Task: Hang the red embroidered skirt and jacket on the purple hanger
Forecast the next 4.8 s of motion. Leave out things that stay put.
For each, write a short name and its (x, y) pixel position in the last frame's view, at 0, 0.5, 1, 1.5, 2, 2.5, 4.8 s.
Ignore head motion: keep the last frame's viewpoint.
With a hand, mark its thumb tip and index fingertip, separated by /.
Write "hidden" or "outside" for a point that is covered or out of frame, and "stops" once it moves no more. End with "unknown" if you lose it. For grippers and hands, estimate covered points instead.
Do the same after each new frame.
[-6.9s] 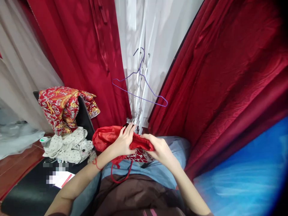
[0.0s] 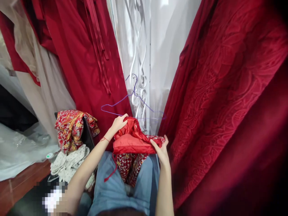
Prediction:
red embroidered skirt: (133, 147) (132, 157) (134, 152) (137, 153) (141, 153) (138, 148) (122, 145)
purple wire hanger: (134, 104) (134, 104) (133, 110) (132, 109) (136, 110) (130, 109) (124, 105)
left hand: (127, 120)/(128, 117) (122, 134)/(123, 125) (118, 129)/(118, 123) (125, 132)/(122, 126) (130, 130)/(127, 127) (129, 126)/(126, 126) unknown
right hand: (151, 140)/(165, 135) (163, 139)/(163, 143) (167, 121)/(166, 126) (175, 119)/(174, 117) (170, 121)/(171, 120) (168, 107)/(168, 104) (145, 122)/(145, 118)

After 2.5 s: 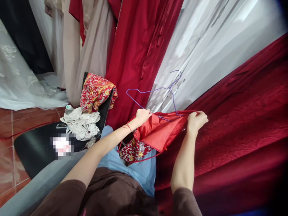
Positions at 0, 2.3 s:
red embroidered skirt: (151, 135) (141, 126)
right hand: (196, 115)/(195, 112) (172, 117)/(171, 114)

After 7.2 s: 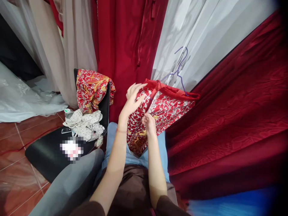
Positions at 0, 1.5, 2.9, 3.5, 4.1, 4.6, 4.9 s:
left hand: (145, 96)/(146, 87) (140, 118)/(137, 121) (137, 115)/(140, 117) (139, 117)/(140, 118) (141, 120)/(142, 121) (143, 120)/(145, 122) (146, 120)/(148, 120)
right hand: (145, 113)/(145, 116) (154, 83)/(150, 86) (142, 126)/(136, 124) (153, 118)/(151, 119) (148, 120)/(146, 121) (155, 117)/(152, 119) (145, 124)/(147, 128)

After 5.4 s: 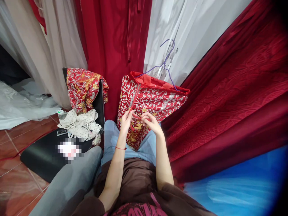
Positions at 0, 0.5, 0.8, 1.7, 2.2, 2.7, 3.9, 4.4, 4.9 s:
left hand: (134, 110)/(135, 111) (138, 113)/(139, 116) (140, 116)/(142, 119) (137, 112)/(138, 112) (135, 111)/(135, 118) (133, 111)/(133, 117) (130, 112)/(131, 116) (103, 96)/(108, 100) (115, 95)/(115, 96)
right hand: (142, 118)/(142, 117) (139, 115)/(137, 115) (145, 111)/(144, 113) (135, 116)/(137, 124) (134, 99)/(135, 106) (133, 101)/(136, 101) (146, 112)/(147, 120) (183, 103)/(175, 109) (172, 105)/(173, 107)

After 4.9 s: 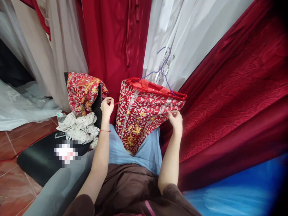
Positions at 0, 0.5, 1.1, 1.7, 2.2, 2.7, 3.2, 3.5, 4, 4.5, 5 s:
left hand: (113, 99)/(113, 100) (141, 83)/(139, 81) unknown
right hand: (170, 110)/(171, 112) (135, 89)/(137, 90) (148, 84)/(146, 92) (153, 82)/(145, 82) (143, 82)/(142, 82) (141, 83)/(138, 89) (140, 85)/(136, 89) (139, 87)/(137, 87) (139, 88)/(137, 90) (140, 89)/(138, 90) (141, 90)/(138, 89)

